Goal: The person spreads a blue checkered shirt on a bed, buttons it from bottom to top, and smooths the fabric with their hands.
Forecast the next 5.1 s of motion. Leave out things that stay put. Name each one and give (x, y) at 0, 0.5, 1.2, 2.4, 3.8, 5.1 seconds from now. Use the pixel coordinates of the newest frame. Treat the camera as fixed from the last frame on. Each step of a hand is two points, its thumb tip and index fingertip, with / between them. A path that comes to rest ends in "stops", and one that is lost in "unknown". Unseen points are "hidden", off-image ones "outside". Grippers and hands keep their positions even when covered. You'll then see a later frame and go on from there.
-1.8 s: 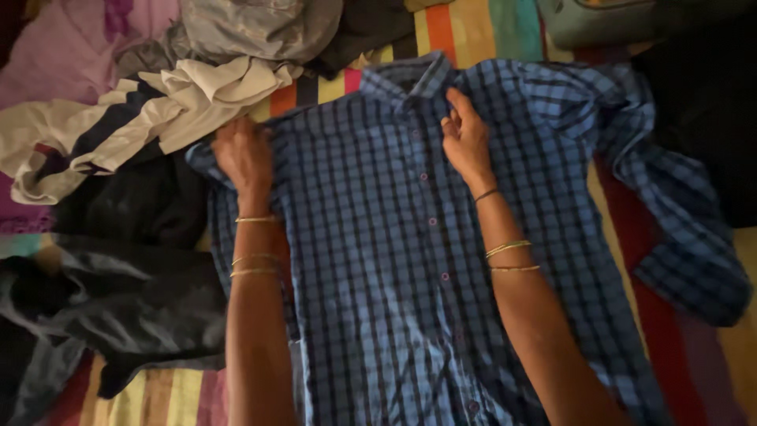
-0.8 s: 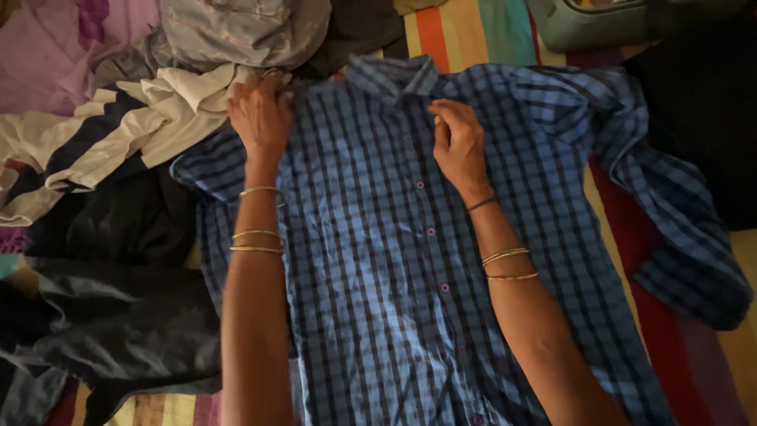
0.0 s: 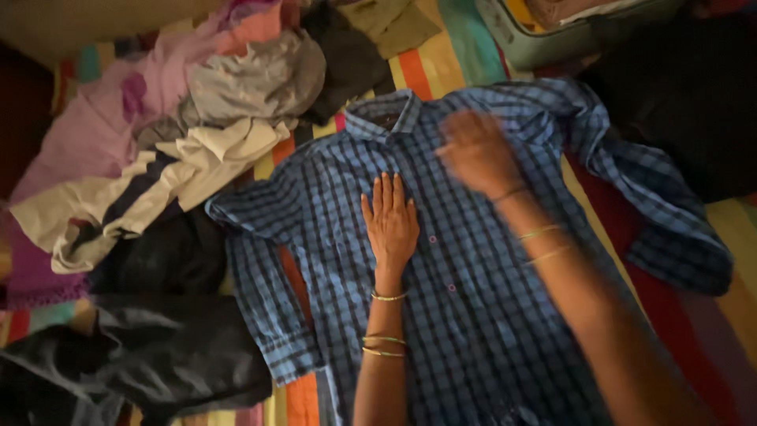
blue checkered shirt: (451, 284) (454, 291) (458, 293) (437, 280) (464, 296) (480, 312)
left hand: (410, 199)/(394, 173) (428, 199)/(393, 173) (425, 204)/(404, 185) (406, 194)/(389, 176) (368, 368)/(326, 338) outside
right hand: (446, 153)/(451, 132) (472, 155)/(472, 137) (469, 121)/(469, 99) (423, 246)/(427, 209) (444, 247)/(450, 216) outside

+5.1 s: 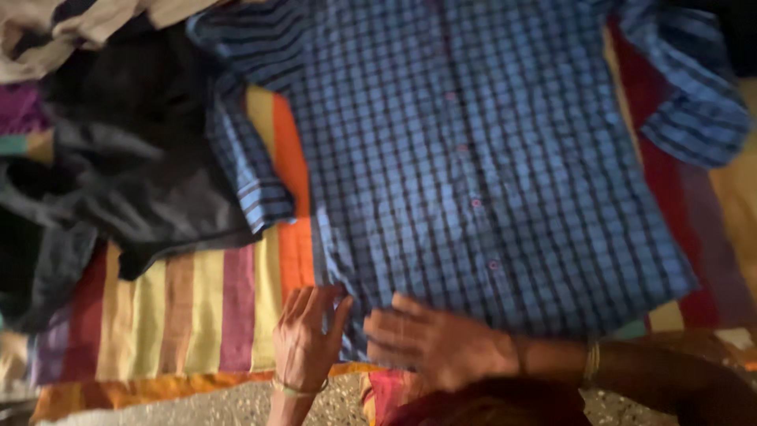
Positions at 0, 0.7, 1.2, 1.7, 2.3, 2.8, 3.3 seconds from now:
blue checkered shirt: (464, 148) (480, 164) (485, 153) (484, 155) (466, 154) (459, 159) (458, 157)
left hand: (347, 300)/(337, 294) (518, 241)/(522, 196) (513, 233)/(533, 188) (514, 233)/(534, 189) (522, 377)/(570, 327) (506, 350)/(551, 348) (503, 347)/(534, 347)
right hand: (406, 385)/(371, 346) (521, 155)/(567, 121) (701, 289)/(739, 274) (679, 283)/(706, 314) (640, 234)/(682, 211) (540, 146)/(555, 118) (500, 116)/(512, 84)

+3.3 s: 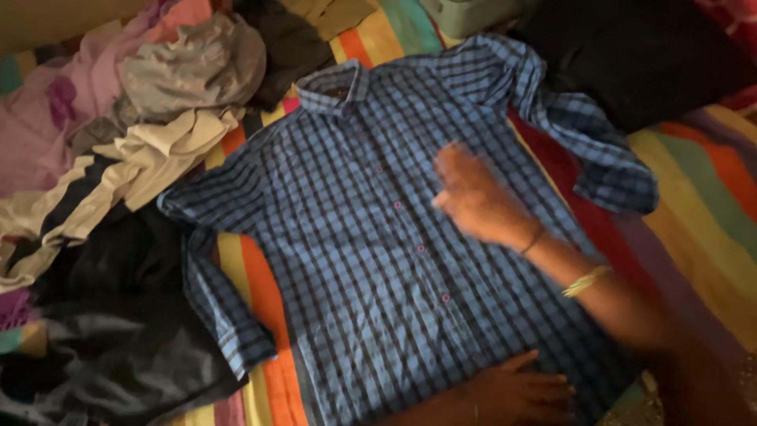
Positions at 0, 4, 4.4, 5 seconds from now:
right hand: (439, 206)/(439, 180) (369, 84)/(367, 58) (389, 92)/(396, 63) (383, 127)/(391, 91)

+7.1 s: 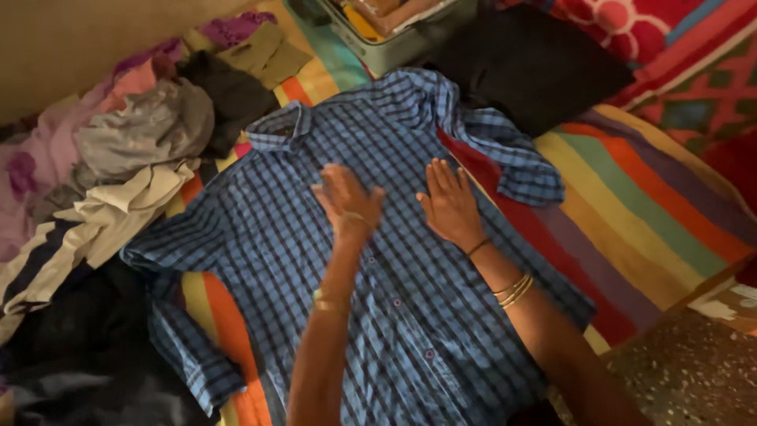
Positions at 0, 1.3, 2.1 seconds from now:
left hand: (385, 193)/(353, 169) (418, 245)/(405, 204) outside/(611, 377)
right hand: (420, 197)/(432, 168) (568, 321)/(587, 283) (641, 302)/(615, 272)

